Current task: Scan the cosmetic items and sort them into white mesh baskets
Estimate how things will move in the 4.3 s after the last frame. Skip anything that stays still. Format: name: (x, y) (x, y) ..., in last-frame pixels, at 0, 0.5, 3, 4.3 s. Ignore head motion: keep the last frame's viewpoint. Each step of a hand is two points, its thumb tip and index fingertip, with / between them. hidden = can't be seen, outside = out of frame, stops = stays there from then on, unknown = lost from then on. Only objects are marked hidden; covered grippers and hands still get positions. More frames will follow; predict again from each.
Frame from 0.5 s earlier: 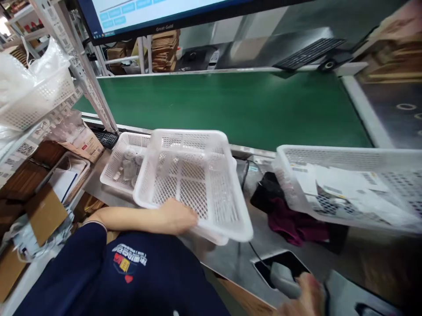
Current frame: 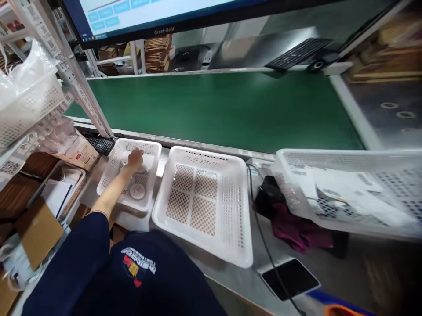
gray barcode scanner: hidden (250, 249) (210, 209) (228, 241)
round white cosmetic jar: (127, 162) (131, 159) (190, 178) (190, 178)
left hand: (143, 158)/(146, 159) (141, 154)/(139, 155) (170, 174)/(175, 157) unknown

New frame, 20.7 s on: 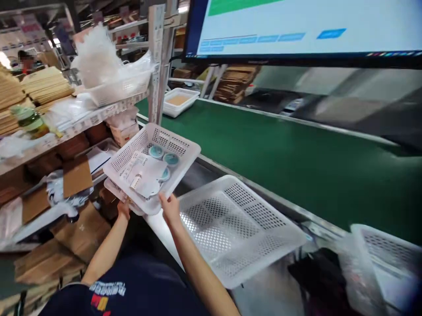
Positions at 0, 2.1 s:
small white mesh basket with cosmetics: (152, 165) (148, 146)

